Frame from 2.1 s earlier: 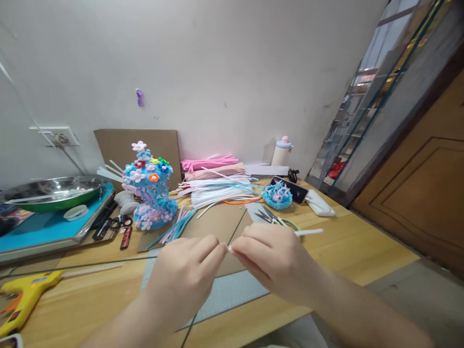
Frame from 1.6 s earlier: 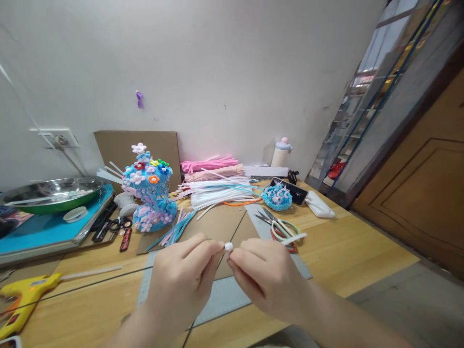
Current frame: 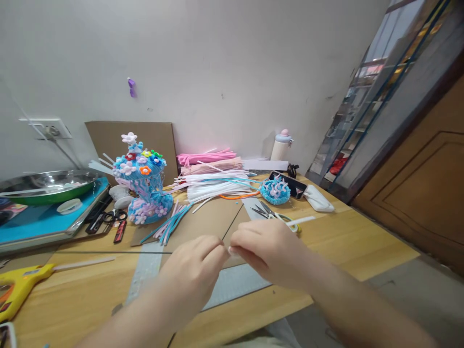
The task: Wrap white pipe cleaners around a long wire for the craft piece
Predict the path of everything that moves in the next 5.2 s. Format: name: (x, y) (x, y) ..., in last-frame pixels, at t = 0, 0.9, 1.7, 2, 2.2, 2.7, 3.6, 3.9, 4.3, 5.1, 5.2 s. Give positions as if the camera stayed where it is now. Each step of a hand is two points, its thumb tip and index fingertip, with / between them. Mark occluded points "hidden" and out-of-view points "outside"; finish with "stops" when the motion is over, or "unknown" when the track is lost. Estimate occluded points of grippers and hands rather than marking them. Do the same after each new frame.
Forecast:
long dark green wire: (145, 252) (147, 246) (137, 246) (134, 239) (144, 237) (127, 240) (141, 247) (127, 239) (130, 234) (126, 234) (125, 234)
white pipe cleaner: (231, 250) (228, 251) (222, 236) (219, 243) (223, 242) (214, 239) (215, 225) (208, 229) (214, 240) (212, 235) (213, 232)
left hand: (218, 256)/(224, 264) (212, 252)/(221, 257) (210, 237)/(213, 243) (214, 248)/(214, 255) (210, 244)/(213, 247) (212, 242)/(212, 249) (196, 229)/(198, 237) (194, 230)/(198, 241) (200, 240)/(203, 251) (195, 236)/(200, 245) (194, 234)/(197, 243)
right hand: (236, 249)/(237, 258) (222, 244)/(229, 252) (225, 254)/(229, 267) (223, 243)/(225, 250) (217, 237)/(222, 245) (219, 239)/(220, 249) (213, 242)/(210, 247) (216, 243)/(212, 246) (211, 226)/(212, 230) (209, 228)/(207, 233) (209, 235)/(208, 242)

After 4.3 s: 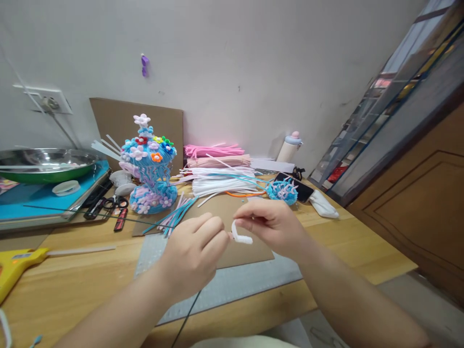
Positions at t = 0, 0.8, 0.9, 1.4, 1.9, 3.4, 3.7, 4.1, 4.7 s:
white pipe cleaner: (239, 237) (235, 232) (235, 229) (230, 232) (235, 230) (240, 226) (244, 233) (236, 221) (244, 238)
left hand: (225, 237)/(226, 248) (220, 231)/(225, 242) (217, 229)/(221, 239) (221, 230)/(222, 241) (226, 237)/(228, 246) (218, 226)/(221, 232) (226, 237)/(229, 240) (214, 224)/(219, 226) (222, 237)/(229, 241)
right hand: (237, 222)/(236, 227) (233, 224)/(229, 229) (231, 231)/(229, 239) (239, 240)/(233, 242) (239, 225)/(238, 231) (250, 251)/(243, 250) (246, 223)/(242, 225) (236, 241)/(234, 249) (240, 228)/(235, 231)

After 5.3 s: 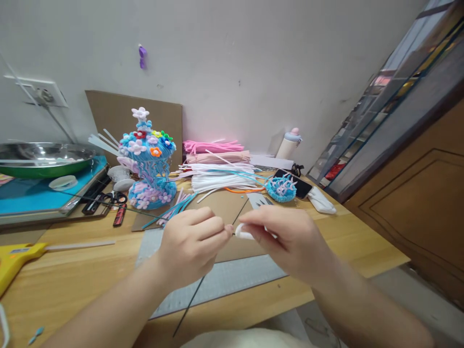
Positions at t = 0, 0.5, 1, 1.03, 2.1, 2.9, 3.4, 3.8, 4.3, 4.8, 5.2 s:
long dark green wire: (156, 217) (150, 222) (162, 221) (162, 221) (156, 221) (156, 219) (196, 185) (195, 164) (193, 181) (184, 197) (165, 205)
white pipe cleaner: (242, 233) (239, 224) (246, 242) (246, 243) (243, 226) (235, 225) (227, 222) (233, 214) (239, 245) (276, 231) (252, 205)
left hand: (227, 234)/(231, 238) (220, 226)/(226, 229) (228, 241)/(234, 245) (228, 241)/(235, 246) (219, 226)/(230, 226) (221, 224)/(227, 230) (216, 219)/(215, 214) (235, 215)/(230, 220) (232, 217)/(235, 225) (239, 247)/(251, 242) (230, 232)/(244, 226)
right hand: (248, 230)/(239, 228) (238, 248)/(232, 251) (239, 227)/(237, 227) (238, 226)/(237, 226) (225, 223)/(228, 231) (237, 230)/(231, 223) (235, 216)/(235, 226) (237, 212)/(238, 219) (238, 221)/(232, 225) (249, 240)/(254, 251) (246, 232)/(250, 238)

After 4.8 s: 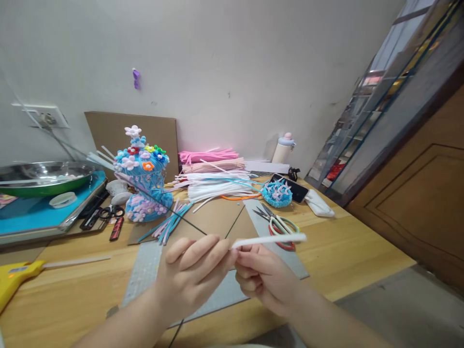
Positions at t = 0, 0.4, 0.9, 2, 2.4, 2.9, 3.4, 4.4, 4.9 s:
long dark green wire: (170, 211) (149, 221) (164, 225) (158, 228) (154, 230) (160, 228) (161, 233) (172, 196) (175, 197)
white pipe cleaner: (261, 241) (237, 215) (222, 234) (202, 236) (204, 224) (218, 239) (220, 244) (215, 235) (212, 244)
left hand: (224, 259)/(236, 253) (215, 244)/(229, 237) (211, 232)/(221, 236) (210, 233)/(206, 231) (208, 240)/(216, 232) (210, 238)/(217, 240) (210, 239)/(219, 242) (205, 237)/(210, 236) (195, 266)/(212, 259)
right hand: (234, 251)/(241, 262) (230, 243)/(235, 249) (223, 235)/(229, 246) (218, 235)/(225, 244) (221, 238)/(226, 246) (219, 237)/(227, 245) (223, 248)/(230, 258) (219, 235)/(221, 243) (221, 228)/(222, 240)

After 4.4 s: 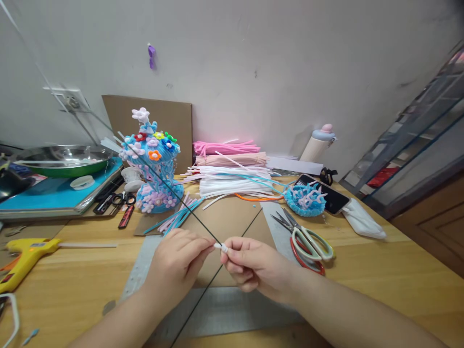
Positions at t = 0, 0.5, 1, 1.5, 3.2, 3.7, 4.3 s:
long dark green wire: (174, 193) (176, 196) (163, 276) (175, 229) (179, 227) (164, 188) (169, 240)
white pipe cleaner: (221, 247) (216, 265) (210, 270) (213, 240) (220, 236) (217, 248) (216, 252)
left hand: (209, 247)/(216, 247) (190, 294)/(212, 291) (195, 259)/(197, 261) (181, 295)/(198, 292) (179, 290)/(201, 286) (199, 255)/(204, 252) (196, 266)/(200, 273)
right hand: (226, 251)/(227, 261) (230, 243)/(230, 257) (234, 282)/(224, 281) (227, 256)/(228, 270) (229, 252)/(228, 265) (232, 256)/(233, 265) (231, 253)/(228, 261)

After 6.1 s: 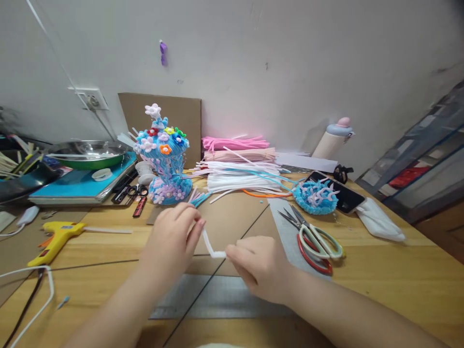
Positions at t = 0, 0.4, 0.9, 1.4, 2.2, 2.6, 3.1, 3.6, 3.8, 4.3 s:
long dark green wire: (141, 259) (166, 185) (195, 206) (147, 255) (160, 227) (172, 241) (167, 238) (164, 241) (172, 236) (213, 184)
white pipe cleaner: (213, 253) (223, 228) (225, 222) (215, 249) (223, 240) (222, 243) (223, 244) (227, 238) (230, 223) (213, 112)
left hand: (195, 225)/(196, 228) (202, 231)/(206, 214) (207, 244)/(211, 244) (203, 223)/(204, 221) (213, 239)/(218, 235) (211, 244)/(214, 251) (213, 244)/(217, 247) (209, 241)/(213, 244) (210, 231)/(214, 237) (216, 143)/(222, 140)
right hand: (234, 259)/(227, 262) (236, 239)/(237, 247) (237, 226)/(235, 234) (233, 252)/(229, 257) (232, 244)/(234, 258) (235, 247)/(234, 255) (231, 246)/(233, 258) (242, 233)/(232, 220) (254, 211)/(244, 212) (220, 182)/(221, 176)

